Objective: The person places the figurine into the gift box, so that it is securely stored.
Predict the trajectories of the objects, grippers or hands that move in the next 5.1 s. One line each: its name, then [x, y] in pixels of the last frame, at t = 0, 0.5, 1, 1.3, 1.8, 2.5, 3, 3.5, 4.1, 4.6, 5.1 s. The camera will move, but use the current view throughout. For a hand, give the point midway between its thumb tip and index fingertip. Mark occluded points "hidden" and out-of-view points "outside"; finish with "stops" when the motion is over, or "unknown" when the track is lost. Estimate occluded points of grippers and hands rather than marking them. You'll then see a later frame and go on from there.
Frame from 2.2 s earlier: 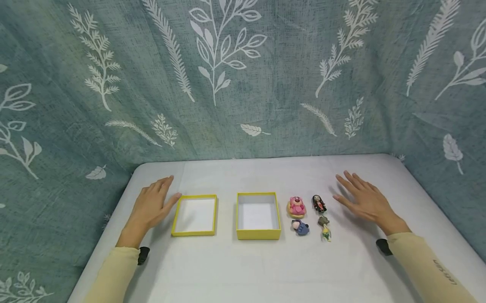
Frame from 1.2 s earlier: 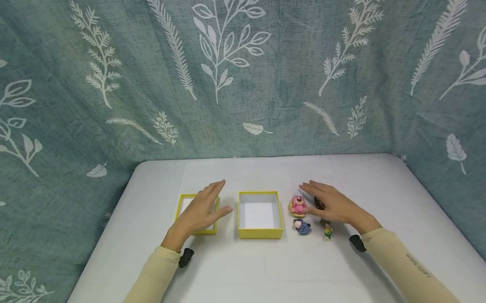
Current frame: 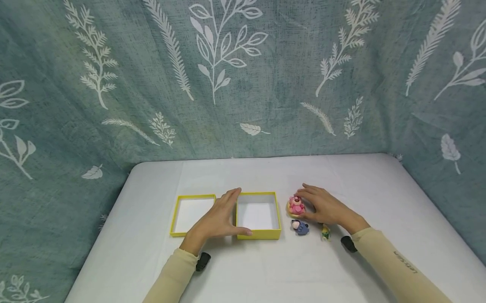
pink bear figurine: [296, 206] [296, 207] [296, 207] [297, 206] [298, 197] [288, 193] [269, 201] [258, 207] [251, 210] stops
right hand: [301, 203] [302, 204] [301, 204] [301, 204] [303, 196] [293, 192] [275, 199] [263, 206] [255, 208] [253, 209] [253, 211]

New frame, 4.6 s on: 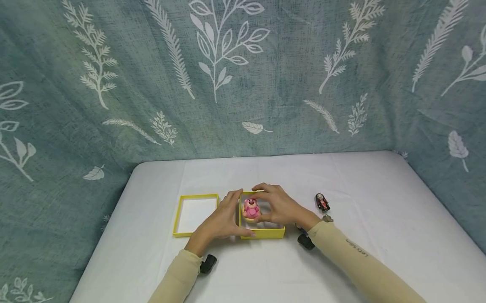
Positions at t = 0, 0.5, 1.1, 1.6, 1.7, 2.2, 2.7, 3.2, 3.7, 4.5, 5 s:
right hand: [256, 209] [256, 210] [256, 211] [256, 212] [256, 212] [256, 211] [258, 207] [273, 206] [300, 221] [305, 224] [306, 225]

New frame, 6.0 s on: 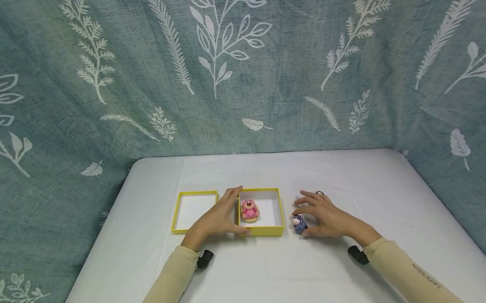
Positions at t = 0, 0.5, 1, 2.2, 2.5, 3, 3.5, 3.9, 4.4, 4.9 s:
blue figurine: [299, 224] [301, 216] [296, 205] [260, 210] [255, 213] [250, 218] [250, 219] stops
right hand: [301, 222] [303, 214] [297, 204] [264, 209] [259, 211] [253, 216] [253, 217] [254, 218] stops

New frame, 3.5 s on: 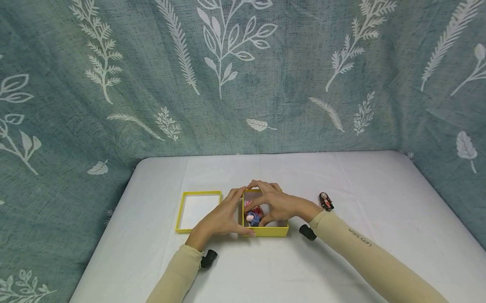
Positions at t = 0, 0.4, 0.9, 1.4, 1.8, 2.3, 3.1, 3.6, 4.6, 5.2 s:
right hand: [257, 217] [257, 218] [258, 219] [260, 221] [261, 221] [262, 222] [261, 221] [261, 221] [298, 200] [320, 199]

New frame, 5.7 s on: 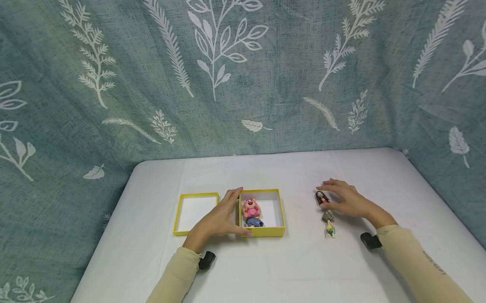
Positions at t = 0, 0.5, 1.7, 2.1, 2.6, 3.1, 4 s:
black-haired girl figurine: [323, 199] [324, 199] [323, 195] [321, 193] [308, 191] [281, 192] [266, 206]
right hand: [321, 197] [323, 198] [323, 194] [321, 193] [308, 191] [283, 193] [267, 207]

